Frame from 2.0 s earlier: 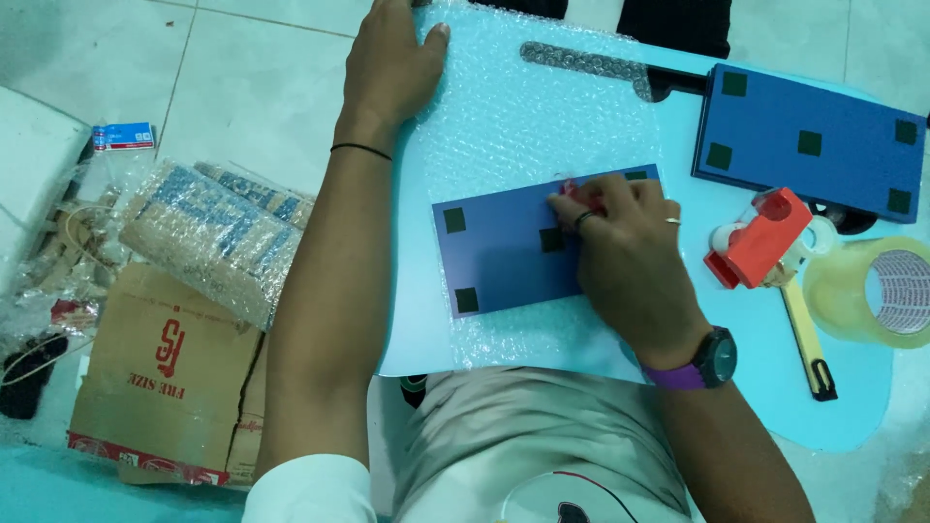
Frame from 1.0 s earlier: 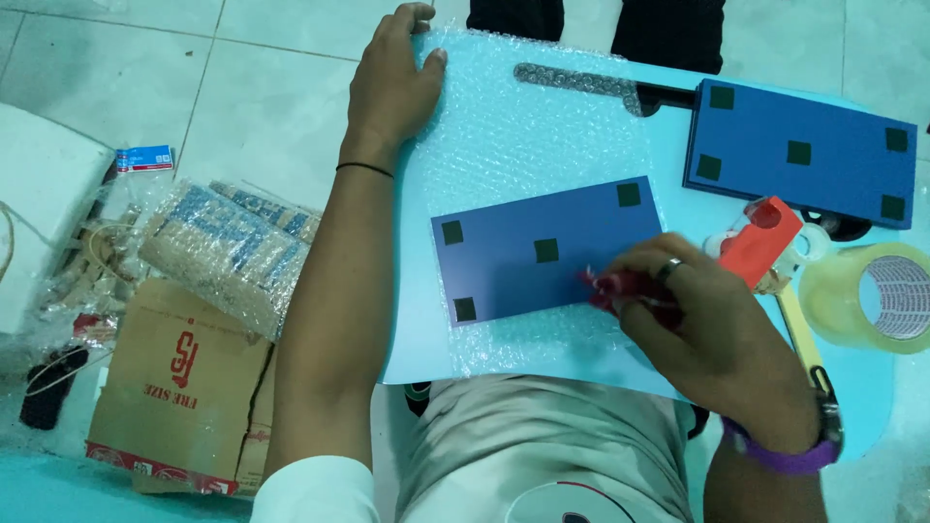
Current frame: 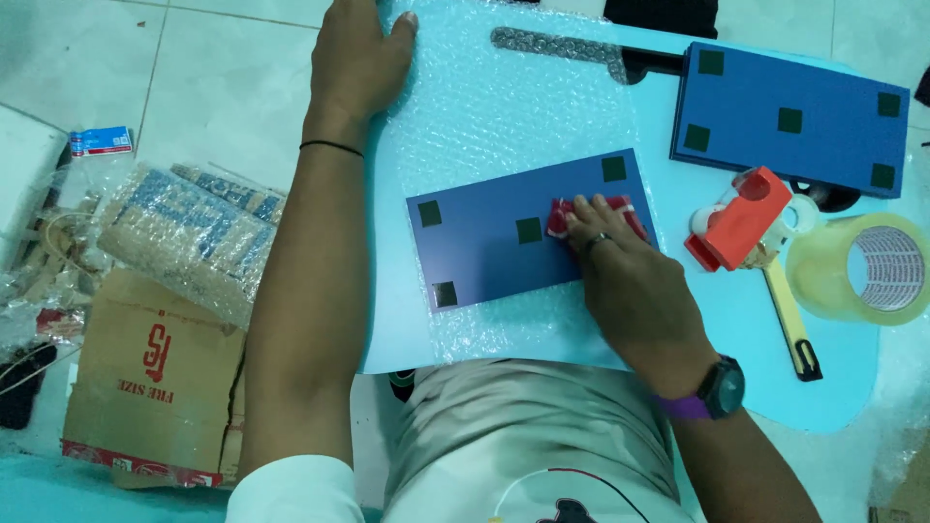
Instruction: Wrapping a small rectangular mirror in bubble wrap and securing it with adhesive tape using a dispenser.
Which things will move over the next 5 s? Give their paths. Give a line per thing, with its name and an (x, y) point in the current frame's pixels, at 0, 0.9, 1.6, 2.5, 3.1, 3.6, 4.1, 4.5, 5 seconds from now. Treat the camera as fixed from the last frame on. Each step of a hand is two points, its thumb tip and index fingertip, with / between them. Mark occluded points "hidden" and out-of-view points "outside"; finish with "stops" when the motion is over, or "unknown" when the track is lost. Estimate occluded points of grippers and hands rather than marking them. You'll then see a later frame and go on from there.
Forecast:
clear bubble wrap sheet: (509, 148) (507, 150) (509, 148) (511, 154) (532, 143) (512, 152) stops
dark red checked cloth: (596, 216) (590, 225) (572, 259) (741, 324) (757, 313) stops
left hand: (404, 25)/outside (403, 23)/outside (406, 13)/outside outside (451, 148)/(449, 93) (481, 335)/(480, 313) (470, 262)/(475, 254) (472, 254)/(465, 236) (537, 339)/(519, 276)
right hand: (588, 251)/(572, 216) (586, 257)/(565, 226) (562, 298)/(546, 257) (783, 350)/(801, 345) (610, 343)/(609, 305) (600, 308)/(596, 294) (610, 263)/(605, 242) (538, 320)/(547, 261) (531, 321)/(547, 262)

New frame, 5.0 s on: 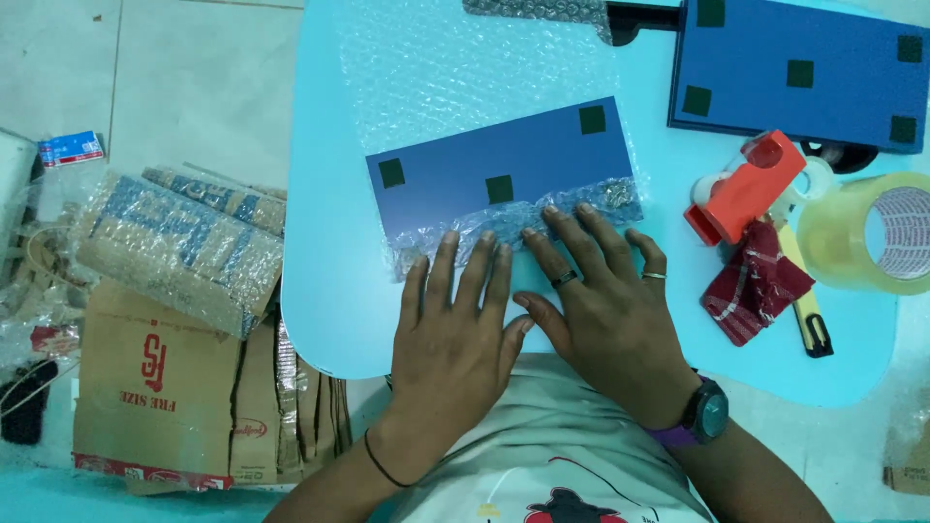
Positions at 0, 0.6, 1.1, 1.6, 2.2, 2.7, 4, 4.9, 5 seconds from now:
blue-backed rectangular mirror: (500, 189) (500, 189) (501, 191) (506, 197) (503, 223) (502, 223) (483, 227) stops
clear bubble wrap sheet: (482, 109) (480, 108) (488, 107) (506, 87) (506, 118) (504, 118) (485, 119) stops
red tape dispenser: (747, 187) (747, 187) (747, 187) (747, 187) (747, 187) (747, 187) (701, 193) (692, 205) (674, 225)
left hand: (524, 319)/(501, 252) (530, 310)/(480, 234) (500, 209)/(489, 131) (526, 144)/(526, 123) (525, 280)/(529, 180) (520, 272)/(515, 183) (517, 267)/(515, 189) (623, 340)/(598, 215) (624, 354)/(573, 199)
right hand: (518, 299)/(531, 234) (541, 289)/(556, 216) (537, 286)/(556, 218) (537, 293)/(562, 225) (532, 320)/(551, 261) (546, 314)/(562, 266) (745, 190)/(740, 125) (706, 235)/(700, 164) (717, 254)/(715, 174)

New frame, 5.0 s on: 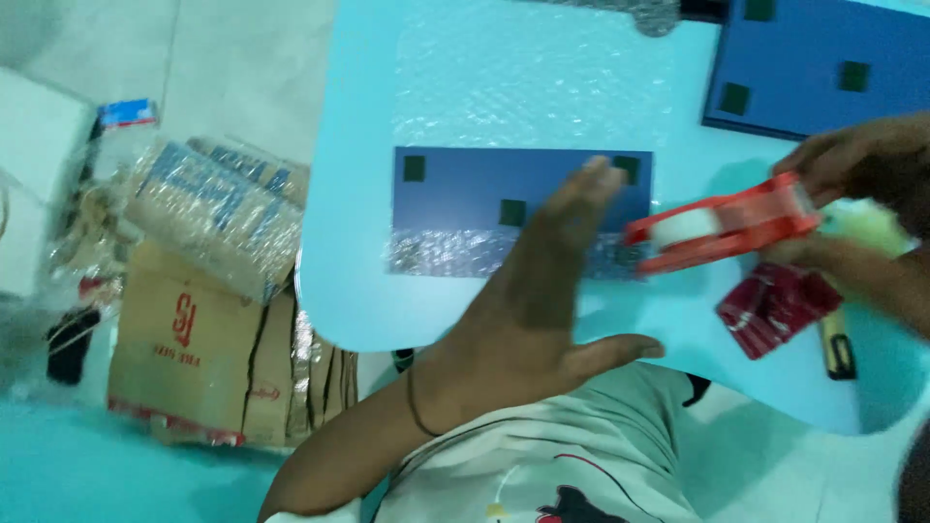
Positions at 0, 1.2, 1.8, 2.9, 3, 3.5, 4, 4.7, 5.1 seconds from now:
red tape dispenser: (722, 227) (602, 273) (611, 302) (600, 333) (600, 332) (586, 334) (603, 317) (757, 182) (760, 185)
piece of clear tape: hidden hidden hidden hidden hidden hidden (664, 271) (862, 149) (638, 243)
left hand: (653, 354)/(614, 187) (562, 317)/(608, 254) (578, 345)/(620, 281) (568, 370)/(605, 306) (565, 372)/(603, 309) (558, 374)/(594, 312) (592, 362)/(618, 278) (507, 264)/(479, 180) (532, 296)/(511, 198)
right hand: (767, 261)/(774, 173) (621, 326)/(638, 313) (673, 336)/(691, 334) (669, 363)/(677, 370) (665, 363)/(680, 372) (648, 364)/(661, 374) (609, 373)/(685, 273) (750, 241)/(860, 159) (668, 314)/(669, 257)

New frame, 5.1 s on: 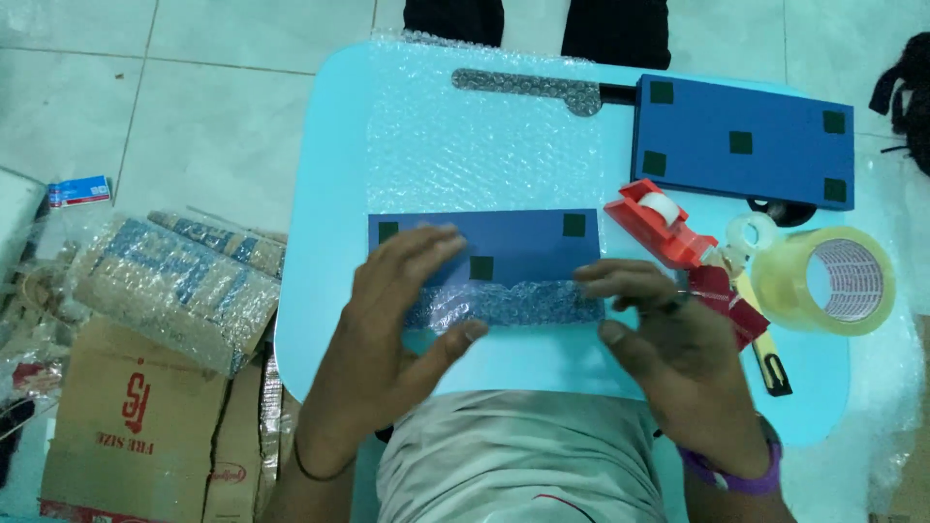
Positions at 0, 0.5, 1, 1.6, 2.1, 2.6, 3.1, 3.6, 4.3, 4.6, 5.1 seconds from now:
piece of clear tape: (575, 279) (530, 312) (515, 292) (563, 258) (505, 273) (492, 267) (499, 263) (497, 264) (492, 263) (493, 265) (502, 264)
left hand: (490, 332)/(466, 246) (524, 347)/(522, 314) (494, 335)/(480, 330) (487, 329)/(462, 258) (462, 307)/(453, 277) (460, 306)/(451, 278) (461, 304)/(452, 284) (461, 303)/(452, 288) (465, 304)/(455, 276) (487, 330)/(488, 294) (483, 325)/(490, 294)
right hand: (606, 338)/(601, 289) (552, 365)/(537, 330) (549, 358)/(561, 256) (575, 274)/(587, 268) (520, 296)/(518, 291) (512, 287)/(509, 282) (510, 286)/(517, 278) (514, 290)/(511, 285) (504, 281)/(503, 271) (505, 280)/(508, 274) (507, 275)/(511, 246)

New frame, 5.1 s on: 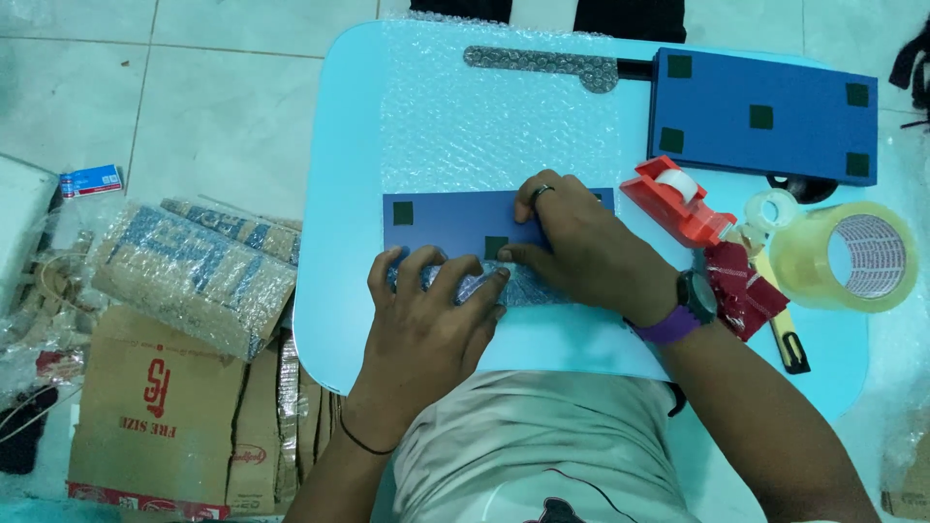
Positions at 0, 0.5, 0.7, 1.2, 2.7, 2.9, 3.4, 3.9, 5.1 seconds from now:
blue-backed rectangular mirror: (497, 248) (497, 248) (497, 248) (497, 248) (499, 259) (502, 293) (511, 309) (510, 311) (512, 322)
clear bubble wrap sheet: (498, 154) (500, 154) (502, 150) (506, 156) (503, 161) (490, 186) (484, 199) (484, 198) (487, 215)
left hand: (494, 307)/(500, 275) (494, 302)/(498, 272) (495, 302)/(499, 272) (504, 305)/(506, 259) (479, 234)/(465, 202) (475, 258)/(461, 239) (430, 194)/(420, 137) (430, 193)/(413, 132) (493, 404)/(467, 289)
right hand: (516, 257)/(520, 227) (506, 251)/(514, 220) (506, 251)/(514, 221) (518, 229)/(517, 212) (521, 343)/(514, 295) (529, 368)/(523, 325) (477, 321)/(479, 255) (474, 305)/(485, 262) (519, 417)/(516, 325)

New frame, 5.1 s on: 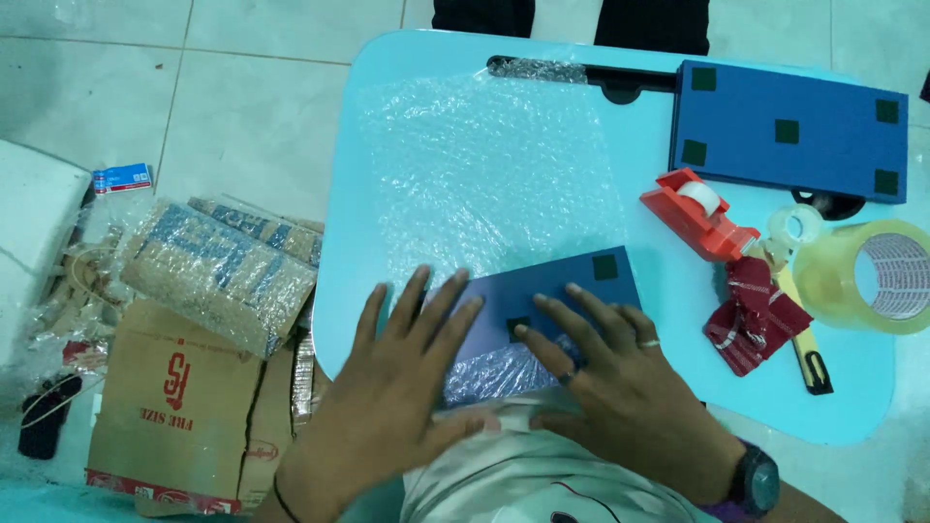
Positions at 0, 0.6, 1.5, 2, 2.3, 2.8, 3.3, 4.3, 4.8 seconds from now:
blue-backed rectangular mirror: (520, 328) (521, 333) (525, 362) (531, 354) (538, 359) (511, 311) (488, 256) (487, 267) (478, 263)
clear bubble wrap sheet: (497, 221) (497, 224) (489, 254) (497, 244) (501, 251) (473, 228) (460, 205) stops
left hand: (500, 411)/(476, 295) (505, 422)/(476, 317) (525, 288)/(536, 216) (491, 238)/(495, 158) (446, 213)/(438, 135) (386, 186)/(364, 125) (376, 182)/(363, 131) (376, 181)/(363, 130) (466, 294)/(437, 215)
right hand: (526, 424)/(525, 331) (541, 401)/(527, 372) (543, 425)/(536, 402) (556, 426)/(544, 398) (569, 432)/(555, 397) (543, 329)/(516, 302) (501, 214)/(472, 203) (505, 228)/(474, 204) (501, 290)/(489, 220)

